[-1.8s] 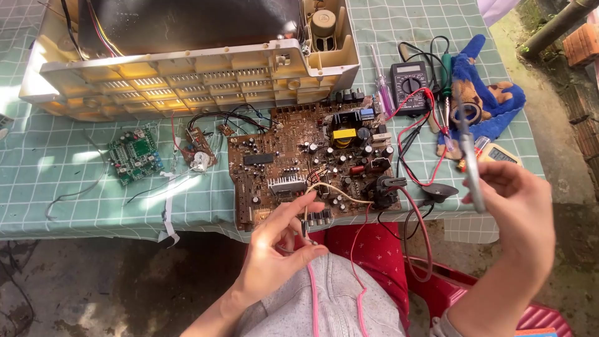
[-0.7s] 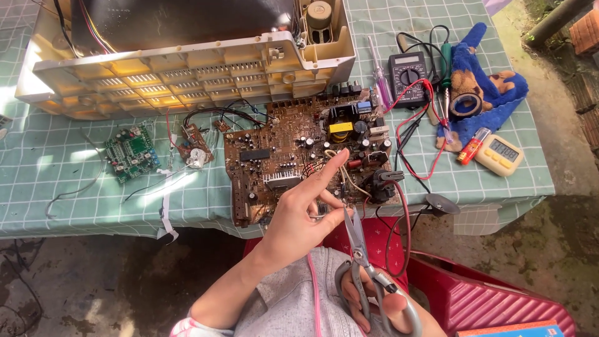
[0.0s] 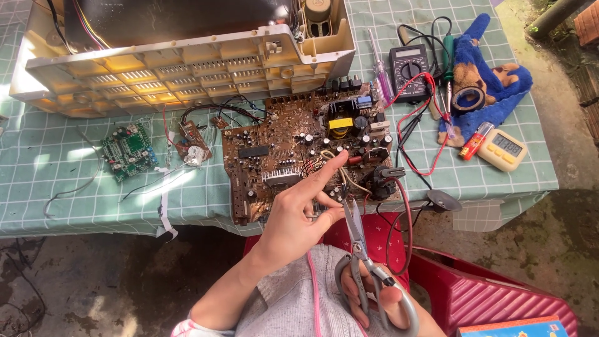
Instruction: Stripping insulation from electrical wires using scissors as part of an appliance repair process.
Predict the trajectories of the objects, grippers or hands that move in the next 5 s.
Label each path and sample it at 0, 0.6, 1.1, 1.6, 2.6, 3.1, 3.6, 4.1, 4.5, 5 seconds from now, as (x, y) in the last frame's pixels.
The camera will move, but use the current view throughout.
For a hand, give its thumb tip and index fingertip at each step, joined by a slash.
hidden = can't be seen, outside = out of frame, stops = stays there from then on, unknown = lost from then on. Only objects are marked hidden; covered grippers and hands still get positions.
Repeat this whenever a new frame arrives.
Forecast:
grey-handled scissors: (358, 249) (357, 259) (358, 253) (338, 257) (316, 248) (325, 254) (333, 258) (336, 255) (330, 255) (333, 260)
beige wire: (344, 174) (343, 175) (341, 174) (329, 171) (325, 170) (334, 173) (337, 174) (331, 174) (319, 176) (319, 176)
grey wire piece: hidden hidden hidden (297, 185) (274, 192) (285, 189) (297, 184) (290, 171) (283, 190) (289, 189)
left hand: (340, 212)/(341, 158) (342, 209)/(341, 168) (339, 231)/(332, 166) (288, 227)/(283, 199) (292, 226)/(293, 227) (298, 229)/(301, 228) (312, 239)/(314, 233) (314, 256)/(311, 243) (308, 262)/(299, 244) (321, 252)/(315, 242)
right hand: (397, 291)/(357, 294) (360, 302)/(355, 292) (349, 281)/(363, 267) (339, 295)/(335, 274) (325, 280)/(309, 267) (336, 283)/(313, 264) (342, 290)/(323, 273) (340, 287)/(324, 275) (341, 287)/(311, 256) (342, 299)/(313, 240)

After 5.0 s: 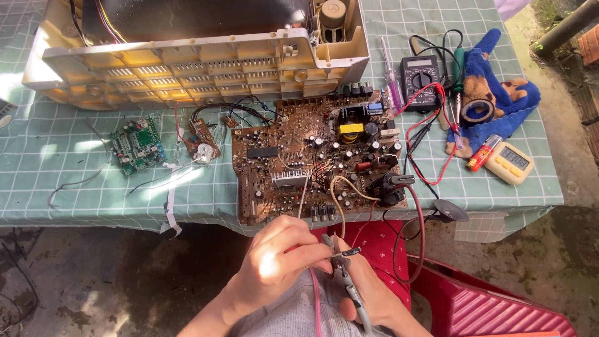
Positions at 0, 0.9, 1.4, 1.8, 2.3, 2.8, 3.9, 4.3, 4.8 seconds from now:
grey-handled scissors: (343, 268) (314, 292) (348, 259) (349, 256) (412, 257) (416, 264) (395, 248) (404, 246) (417, 250)
grey wire piece: (303, 195) (243, 303) (306, 228) (328, 251) (335, 251) (347, 252) (208, 128) (193, 134) (193, 134)
thin red wire: (361, 228) (361, 228) (361, 228) (362, 218) (347, 229) (352, 232) stops
left hand: (333, 259)/(327, 249) (230, 325)/(239, 317) (310, 241)/(310, 242) (316, 247)/(325, 245) (329, 249)/(338, 251) (337, 247)/(336, 252) (223, 150)/(226, 139) (231, 156)/(231, 136) (347, 256)/(359, 253)
right hand: (353, 309)/(321, 247) (314, 335)/(330, 290) (340, 291)/(334, 243) (333, 292)/(349, 246) (357, 254)/(363, 246) (356, 253)/(370, 248) (369, 242)/(365, 243) (391, 243)/(384, 240) (387, 241)/(393, 238)

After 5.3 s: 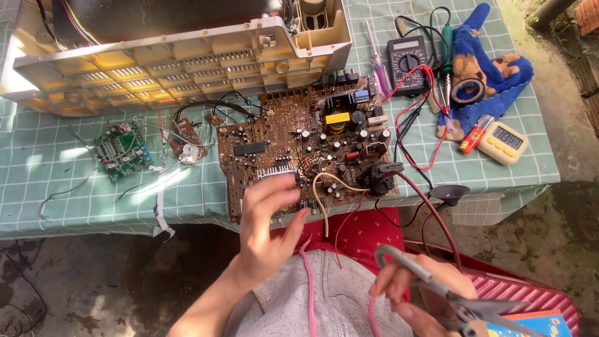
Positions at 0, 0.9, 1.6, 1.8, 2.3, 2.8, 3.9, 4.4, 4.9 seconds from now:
grey-handled scissors: (463, 314) (358, 233) (354, 234) (353, 235) (355, 238) (352, 232) stops
beige wire: (315, 181) (338, 209) (336, 197) (337, 195) (337, 194) (338, 195) (339, 196) (344, 204) (343, 198)
left hand: (306, 208)/(293, 193) (318, 232)/(330, 223) (330, 216)/(335, 211) (329, 214)/(335, 210) (332, 217)/(334, 205) (319, 211)/(324, 205) (319, 211)/(324, 208) (314, 212)/(324, 218) (325, 220)/(325, 208)
right hand: (392, 306)/(394, 302) (334, 257)/(368, 222) (335, 261)/(359, 221) (334, 260)/(358, 224) (334, 270)/(364, 241) (333, 257)/(369, 233) (331, 257)/(367, 232) (326, 258)/(361, 219) (332, 263)/(361, 241)

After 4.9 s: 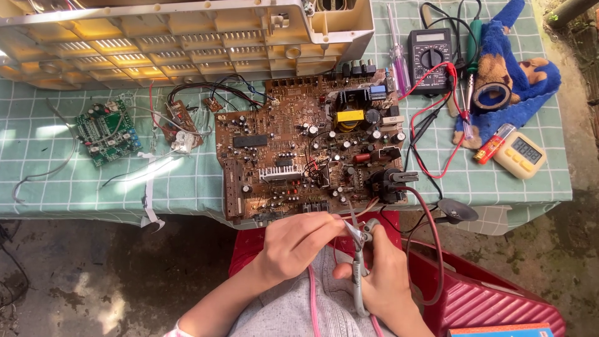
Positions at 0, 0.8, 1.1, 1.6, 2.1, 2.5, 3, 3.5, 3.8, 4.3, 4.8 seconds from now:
grey-handled scissors: (360, 241) (360, 234) (362, 244) (363, 247) (347, 255) (379, 250) (367, 242) (369, 231) (364, 233) (359, 237) (355, 239)
beige wire: (360, 213) (358, 217) (354, 217) (351, 212) (352, 221) (342, 209) (348, 219) (352, 218) (355, 219) (362, 216) (364, 215)
left hand: (340, 236)/(341, 223) (340, 222)/(337, 221) (343, 226)/(341, 227) (359, 252)/(348, 231) (350, 243)/(311, 247) (339, 223)/(309, 231) (326, 219)/(341, 223) (332, 226)/(335, 225) (336, 229)/(343, 225) (345, 245)/(344, 236) (345, 244)/(345, 239)
right hand: (338, 274)/(368, 249) (338, 269)/(364, 225) (333, 268)/(374, 219) (364, 288)/(339, 243) (357, 290)/(323, 252) (384, 282)/(352, 258) (339, 271)/(374, 247) (343, 246)/(400, 242) (340, 242)/(394, 238) (349, 246)/(380, 248) (342, 250)/(375, 251)

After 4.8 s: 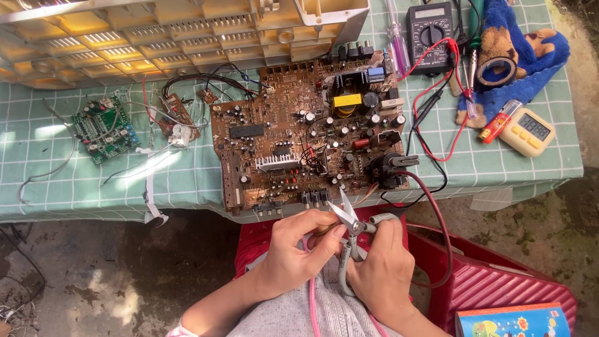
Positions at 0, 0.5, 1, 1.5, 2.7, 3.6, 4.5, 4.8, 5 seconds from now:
grey-handled scissors: (355, 227) (356, 228) (361, 244) (354, 240) (352, 227) (346, 231) stops
left hand: (342, 232)/(342, 227) (338, 226)/(341, 220) (335, 225)/(339, 223) (332, 214)/(335, 211) (338, 234)/(336, 231) (323, 231)/(327, 230) (319, 225)/(326, 229) stops
right hand: (342, 238)/(376, 238) (333, 258)/(370, 249) (378, 274)/(354, 286) (348, 269)/(343, 253) (336, 248)/(368, 231) (321, 262)/(368, 239) (319, 266)/(371, 236) (321, 262)/(371, 239) (322, 260)/(372, 240)

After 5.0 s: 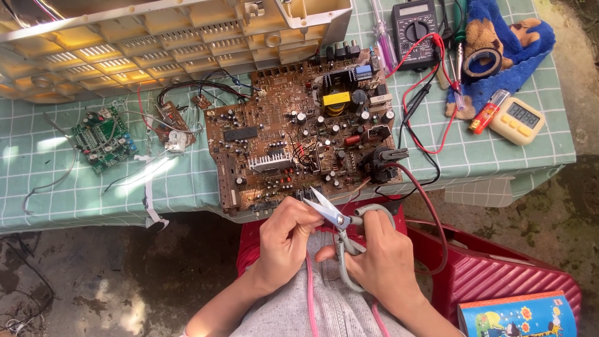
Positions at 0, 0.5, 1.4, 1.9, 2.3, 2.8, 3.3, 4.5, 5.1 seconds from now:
thin red wire: (341, 209) (341, 209) (341, 209) (341, 209) (341, 209) (341, 209) (341, 209) (333, 234) (334, 233)
left hand: (313, 218)/(317, 222) (314, 214)/(315, 217) (315, 215)/(316, 223) (316, 214)/(316, 224) (311, 212)/(314, 222) (309, 212)/(318, 214) (309, 210)/(317, 214) (313, 219)/(325, 221) (316, 220)/(330, 219)
right hand: (319, 255)/(367, 233) (318, 263)/(360, 222) (312, 269)/(357, 233) (316, 259)/(362, 240) (317, 260)/(367, 240) (320, 258)/(371, 242) (320, 255)/(369, 241) (325, 264)/(355, 228) (327, 263)/(353, 236)

